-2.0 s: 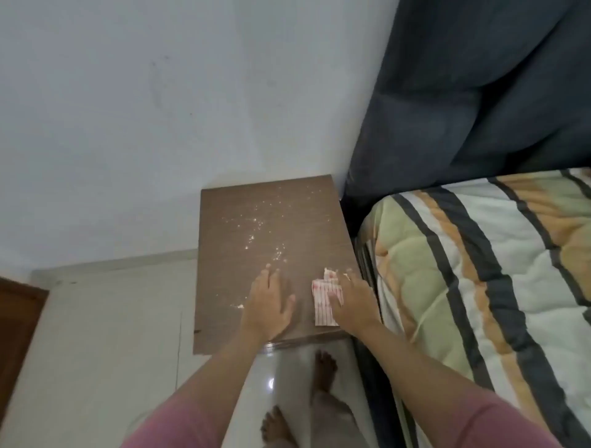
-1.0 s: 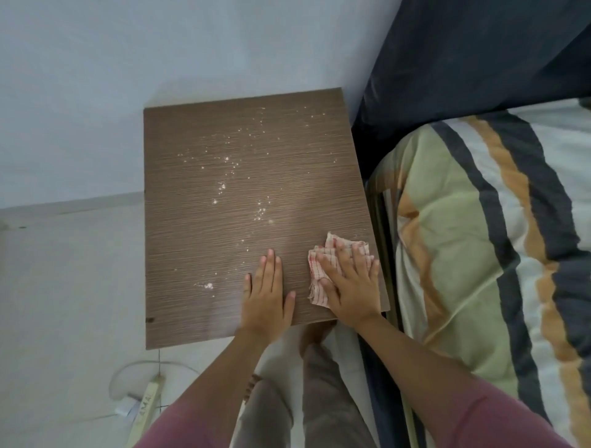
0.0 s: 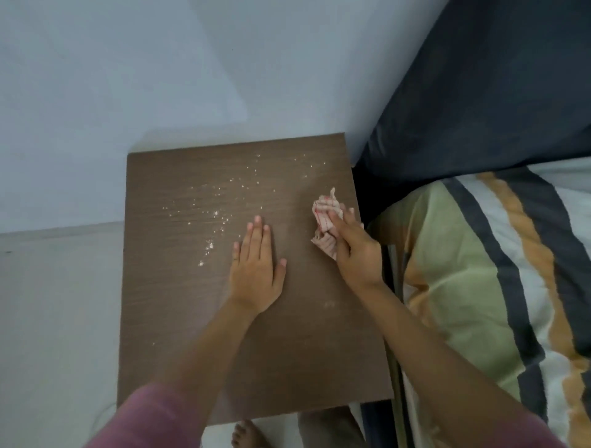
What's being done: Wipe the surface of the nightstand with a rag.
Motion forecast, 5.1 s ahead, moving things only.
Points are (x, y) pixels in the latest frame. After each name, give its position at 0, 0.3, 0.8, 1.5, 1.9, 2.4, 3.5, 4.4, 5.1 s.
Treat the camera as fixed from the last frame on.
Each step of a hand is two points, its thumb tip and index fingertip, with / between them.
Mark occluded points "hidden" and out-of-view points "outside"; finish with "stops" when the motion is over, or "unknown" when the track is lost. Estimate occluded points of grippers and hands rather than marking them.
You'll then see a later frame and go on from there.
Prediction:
red and white checked rag: (330, 224) (314, 156) (316, 159) (327, 214) (336, 266) (338, 309) (355, 408) (313, 178) (290, 166)
left hand: (282, 258)/(264, 226) (292, 219)/(272, 191) (294, 221)/(273, 192) (299, 258)/(283, 227) (292, 342)/(280, 306) (294, 341)/(281, 305) (293, 342)/(281, 307) (266, 215)/(251, 184) (263, 213)/(247, 184)
right hand: (341, 233)/(334, 210) (319, 163)/(311, 149) (309, 162)/(302, 147) (319, 221)/(311, 201) (327, 274)/(320, 249) (329, 320)/(322, 292) (354, 420)/(342, 403) (323, 172)/(316, 167) (295, 173)/(281, 155)

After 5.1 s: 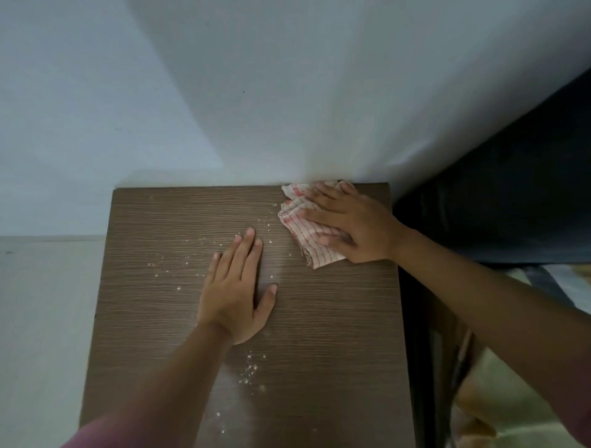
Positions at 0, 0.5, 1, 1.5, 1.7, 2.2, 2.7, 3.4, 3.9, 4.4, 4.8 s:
red and white checked rag: (314, 222) (297, 223) (301, 256) (303, 322) (304, 361) outside outside outside outside (261, 258) (260, 205)
left hand: (272, 283)/(257, 241) (272, 281)/(257, 241) (260, 275)/(255, 238) (248, 338)/(240, 295) (238, 434)/(224, 381) outside/(210, 420) outside/(209, 419) outside outside/(160, 431) (216, 318)/(189, 267) (218, 316)/(194, 266)
right hand: (319, 234)/(303, 207) (301, 235)/(285, 209) (301, 274)/(283, 246) (300, 341)/(286, 304) (298, 380)/(286, 339) outside/(279, 425) outside outside outside (281, 267)/(261, 239) (269, 216)/(255, 199)

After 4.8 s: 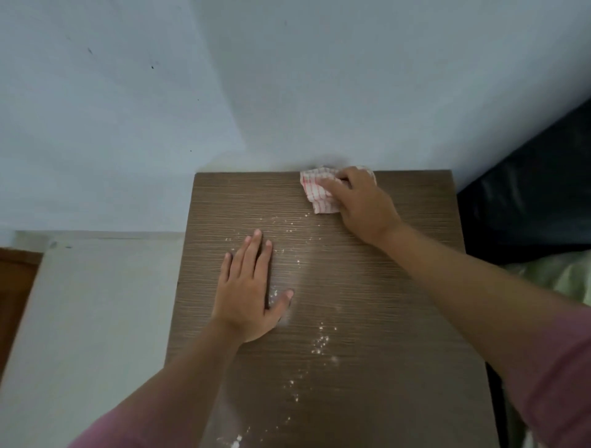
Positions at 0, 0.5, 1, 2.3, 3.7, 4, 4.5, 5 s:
red and white checked rag: (330, 188) (332, 192) (335, 206) (343, 329) outside outside outside (300, 394)
left hand: (291, 288)/(267, 242) (290, 288)/(266, 241) (290, 288)/(267, 243) (275, 313)/(254, 264) outside/(199, 401) outside/(199, 403) outside/(199, 402) (222, 404)/(198, 347)
right hand: (338, 197)/(324, 182) (330, 203)/(322, 185) (325, 213)/(299, 194) (313, 345)/(302, 299) outside outside outside (286, 397)/(296, 358)

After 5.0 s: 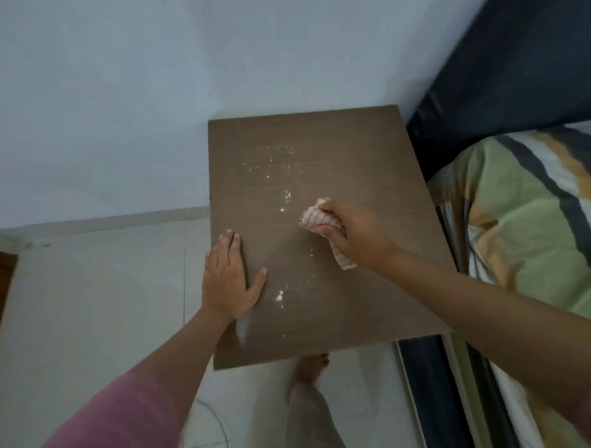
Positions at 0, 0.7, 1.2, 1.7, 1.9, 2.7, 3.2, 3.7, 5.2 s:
red and white checked rag: (326, 228) (294, 129) (294, 134) (296, 159) (298, 171) (303, 235) (307, 265) (312, 297) (285, 197)
left hand: (265, 268)/(236, 239) (257, 194)/(229, 169) (257, 193)/(229, 169) (257, 194)/(230, 168) (257, 193)/(230, 167) (253, 297)/(235, 268) (251, 300)/(232, 271) (250, 300)/(233, 270) (245, 220)/(223, 195)
right hand: (318, 227)/(319, 209) (283, 135)/(274, 129) (282, 145)/(269, 130) (282, 176)/(267, 161) (283, 188)/(268, 172) (284, 250)/(272, 230) (288, 284)/(276, 261) (292, 319)/(279, 296) (294, 203)/(288, 183)

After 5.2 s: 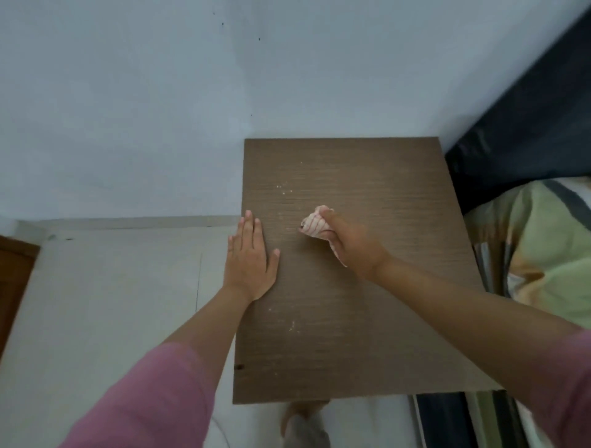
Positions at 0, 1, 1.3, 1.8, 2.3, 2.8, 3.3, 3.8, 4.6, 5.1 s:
red and white checked rag: (319, 228) (287, 157) (288, 162) (297, 205) (303, 277) (307, 333) (307, 376) (292, 412) (301, 159) (271, 154)
left hand: (276, 247)/(255, 218) (278, 236)/(259, 211) (276, 234)/(259, 211) (262, 235)/(253, 213) (257, 339)/(252, 305) (255, 345)/(251, 311) (253, 342)/(249, 310) (255, 346)/(250, 312) (272, 233)/(250, 207) (271, 234)/(250, 210)
right hand: (329, 236)/(323, 213) (274, 162)/(266, 153) (274, 172)/(264, 161) (280, 218)/(269, 202) (284, 289)/(276, 266) (285, 349)/(276, 322) (286, 397)/(273, 375) (302, 401)/(282, 385) (308, 165)/(292, 150) (257, 158)/(248, 152)

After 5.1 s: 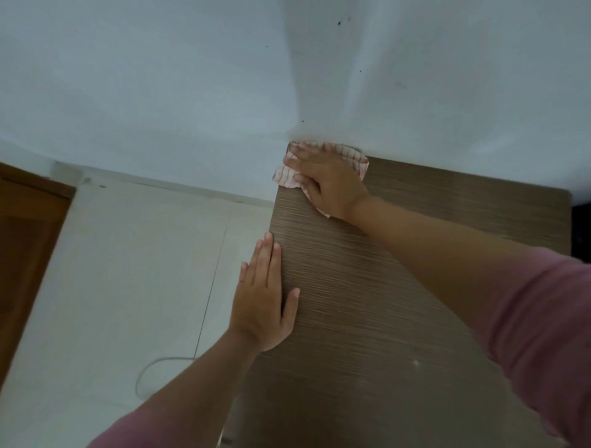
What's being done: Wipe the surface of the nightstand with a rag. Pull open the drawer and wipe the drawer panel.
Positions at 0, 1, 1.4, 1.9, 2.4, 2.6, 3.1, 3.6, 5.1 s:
red and white checked rag: (319, 172) (308, 223) (298, 288) (285, 350) (280, 411) (279, 431) outside outside outside
left hand: (295, 286)/(276, 244) (263, 327)/(250, 287) (234, 430)/(240, 381) outside/(232, 408) outside/(224, 413) outside/(227, 413) outside/(225, 419) outside/(217, 422) outside
right hand: (299, 177)/(289, 163) (280, 240)/(270, 210) (267, 305)/(263, 269) (254, 368)/(248, 329) (247, 431)/(241, 390) outside/(242, 408) outside/(245, 430) outside/(249, 443) outside

